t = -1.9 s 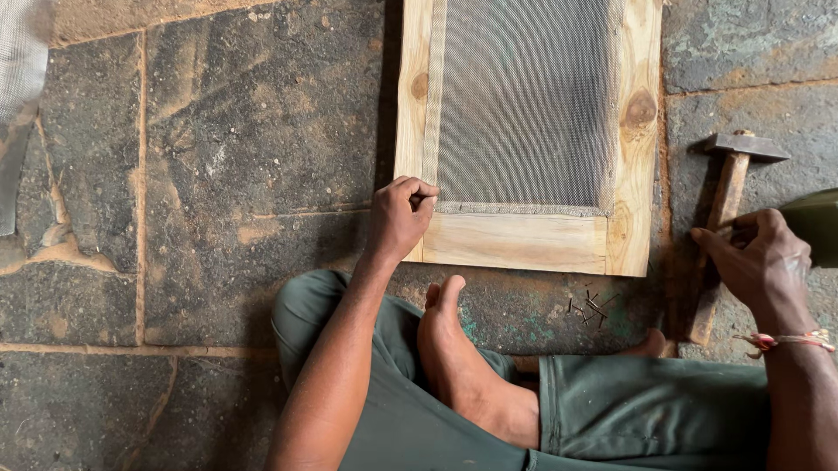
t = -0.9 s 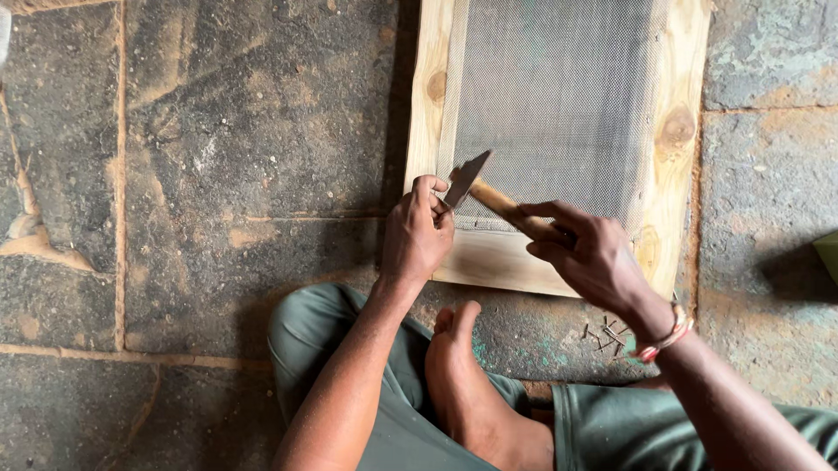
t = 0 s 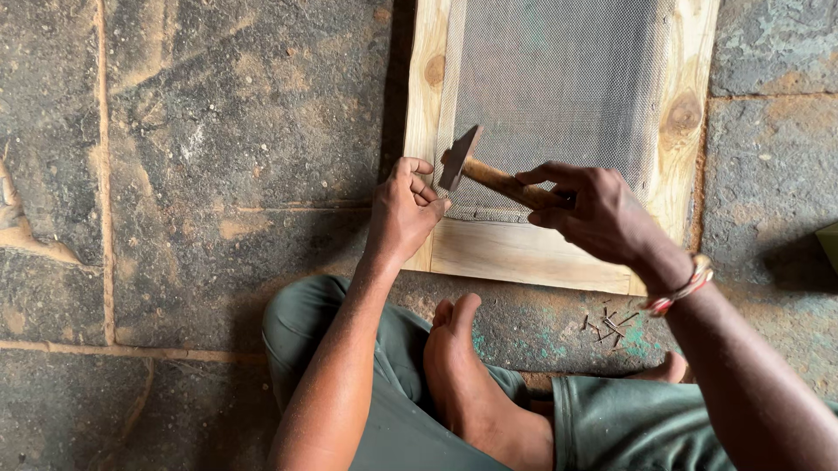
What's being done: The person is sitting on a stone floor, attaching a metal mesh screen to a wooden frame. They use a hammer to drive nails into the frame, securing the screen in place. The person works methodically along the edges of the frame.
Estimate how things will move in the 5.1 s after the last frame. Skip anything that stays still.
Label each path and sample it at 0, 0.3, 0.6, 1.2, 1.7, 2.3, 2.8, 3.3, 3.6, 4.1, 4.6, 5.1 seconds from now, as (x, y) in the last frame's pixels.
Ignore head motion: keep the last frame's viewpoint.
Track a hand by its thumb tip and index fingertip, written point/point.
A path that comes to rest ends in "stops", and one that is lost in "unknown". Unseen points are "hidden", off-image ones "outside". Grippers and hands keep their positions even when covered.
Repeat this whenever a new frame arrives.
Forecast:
wooden-handled hammer: (513, 188) (515, 186) (517, 190) (538, 204) (527, 228) (512, 236) (534, 234) (509, 238) (510, 240) (520, 241) (520, 241) (528, 229)
left hand: (449, 201)/(428, 170) (447, 202)/(429, 172) (446, 201)/(430, 173) (445, 203)/(443, 201) (444, 207)/(441, 204) (449, 207)/(444, 196) (425, 170)/(410, 137) (425, 153)/(390, 127) (428, 155)/(394, 128) (458, 168)/(410, 125) (456, 163)/(411, 119) (454, 161)/(410, 123)
right hand: (535, 212)/(519, 180) (533, 207)/(520, 177) (537, 215)/(520, 181) (557, 243)/(554, 201) (541, 270)/(549, 228) (532, 265)/(527, 236) (544, 262)/(558, 230) (529, 277)/(524, 240) (527, 273)/(522, 239) (533, 277)/(529, 241) (536, 275)/(528, 237) (545, 269)/(542, 229)

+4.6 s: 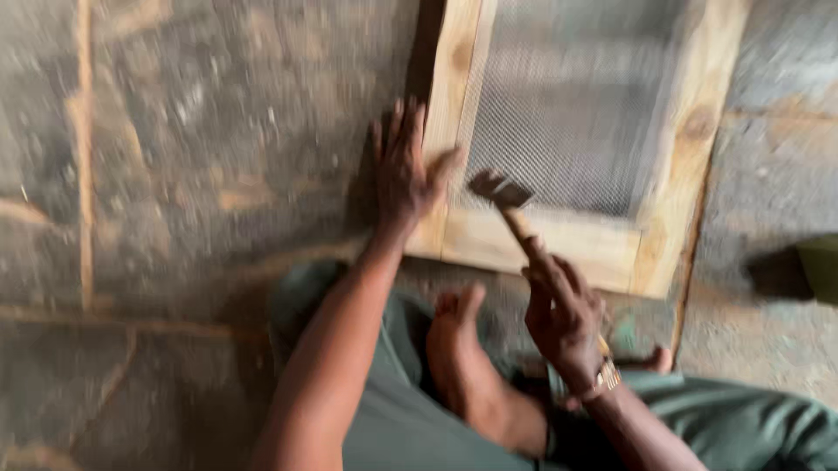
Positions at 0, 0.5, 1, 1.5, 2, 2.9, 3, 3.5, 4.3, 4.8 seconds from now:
wooden-handled hammer: (522, 233) (528, 222) (539, 212) (524, 232) (513, 236) (739, 234) (732, 233) (718, 234) (701, 227) (695, 225)
left hand: (461, 150)/(418, 100) (459, 148)/(416, 104) (461, 147)/(419, 104) (443, 134)/(413, 98) (436, 131)/(407, 97) (522, 294)/(533, 289) (516, 293)/(521, 290) (514, 285)/(533, 281) (526, 292)/(554, 294) (542, 298)/(543, 290)
right hand: (533, 267)/(532, 230) (541, 262)/(542, 223) (542, 250)/(554, 205) (534, 260)/(530, 225) (538, 268)/(518, 232) (726, 241)/(768, 210) (716, 242)/(755, 208) (702, 238)/(740, 203) (685, 237)/(714, 205) (677, 234)/(703, 204)

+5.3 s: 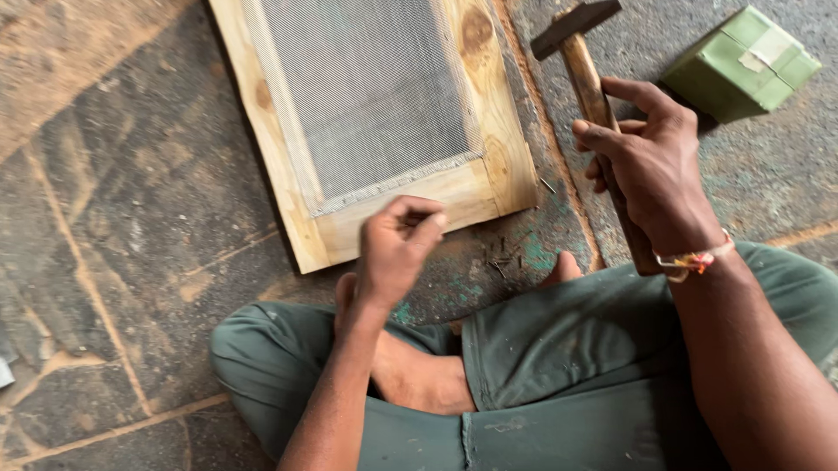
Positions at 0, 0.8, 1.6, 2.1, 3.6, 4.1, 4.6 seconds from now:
wooden-handled hammer: (594, 107) (588, 113) (616, 115) (548, 134) (505, 127) (513, 144) (511, 184)
left hand: (445, 221)/(446, 213) (505, 264)/(514, 259) (445, 175)/(448, 173) (451, 178)/(436, 170) (444, 184)/(443, 176) (450, 190)/(443, 188) (450, 191)/(444, 187)
right hand: (577, 126)/(602, 83) (570, 123)/(593, 85) (601, 133)/(624, 94) (576, 159)/(563, 114) (526, 130)/(508, 111) (548, 155)/(522, 125) (541, 216)/(515, 174)

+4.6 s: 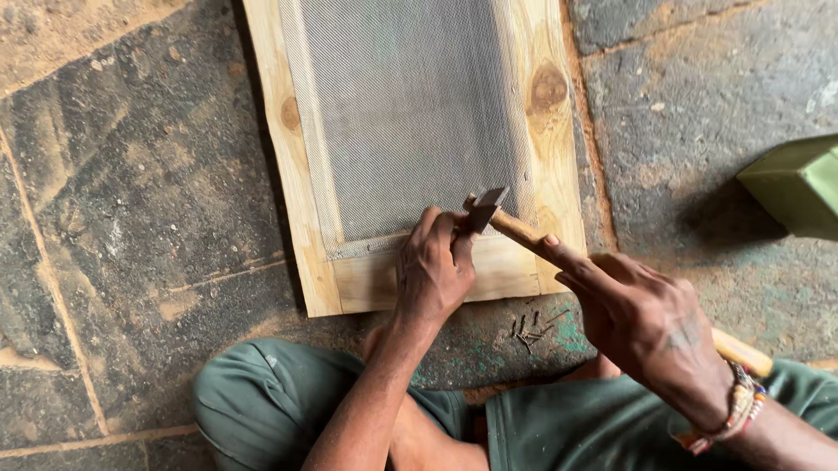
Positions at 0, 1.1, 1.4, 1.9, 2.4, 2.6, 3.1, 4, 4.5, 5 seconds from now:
wooden-handled hammer: (543, 246) (592, 239) (597, 276) (527, 281) (516, 282) (506, 295) (506, 278) (499, 288) (486, 311) (643, 204)
left hand: (469, 231)/(462, 225) (501, 88)/(466, 24) (393, 94)/(331, 62) (328, 108)/(267, 91) (337, 102)/(270, 90) (336, 102)/(275, 87) (342, 101)/(279, 89) (344, 100)/(284, 90) (341, 102)/(287, 87) (341, 96)/(291, 84)
right hand: (570, 284)/(551, 238) (586, 241)/(590, 197) (586, 246)/(587, 204) (574, 272)/(565, 237) (590, 266)/(580, 247) (586, 272)/(577, 245) (606, 247)/(601, 211) (608, 261)/(579, 235) (606, 274)/(572, 234) (671, 190)/(697, 152)

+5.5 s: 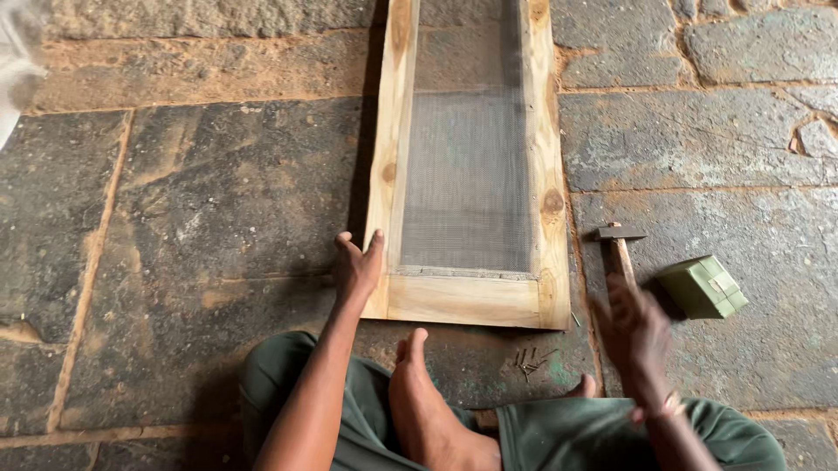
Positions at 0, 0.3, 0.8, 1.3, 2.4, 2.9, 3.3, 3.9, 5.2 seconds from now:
wooden frame with mesh screen: (466, 157) (479, 147) (538, 161) (601, 225) (325, 214) (340, 219) stops
left hand: (380, 232)/(346, 234) (394, 221)/(397, 239) (423, 237)/(423, 276) (460, 138)/(456, 153) (248, 300)/(256, 290) (224, 278)/(244, 263) (352, 345)/(330, 310) (477, 369)/(483, 361) (486, 391)/(489, 393)
right hand: (591, 301)/(608, 294) (548, 345)/(500, 339) (557, 309)/(534, 296) (429, 304)/(415, 296) (625, 199)/(619, 200) (611, 309)/(632, 311) (610, 321)/(629, 318) (588, 311)/(618, 311) (590, 299)/(619, 305)

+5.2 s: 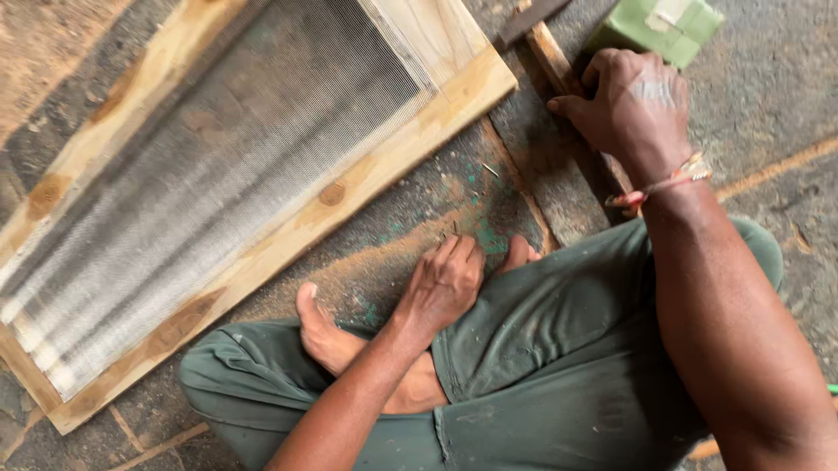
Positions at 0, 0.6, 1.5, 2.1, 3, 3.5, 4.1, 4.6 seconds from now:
wooden-handled hammer: (566, 85) (566, 85) (566, 85) (566, 85) (584, 56) (527, 174) (457, 163) (448, 162)
wooden frame with mesh screen: (229, 183) (229, 183) (218, 201) (206, 197) stops
small metal nail: hidden (389, 157) (426, 161) (430, 160) (427, 161) hidden hidden hidden
left hand: (471, 262)/(474, 262) (387, 168)/(390, 154) (421, 158)/(420, 153) (426, 164)/(424, 150) (433, 166)/(422, 157) (442, 164)/(429, 161) (444, 167)/(421, 156) (440, 171)/(423, 159)
right hand: (554, 100)/(594, 86) (503, 99)/(524, 100) (475, 172)/(452, 158) (478, 180)/(451, 166) (600, 99)/(626, 69) (558, 151)/(565, 153) (513, 185)/(492, 147) (516, 183)/(478, 148)

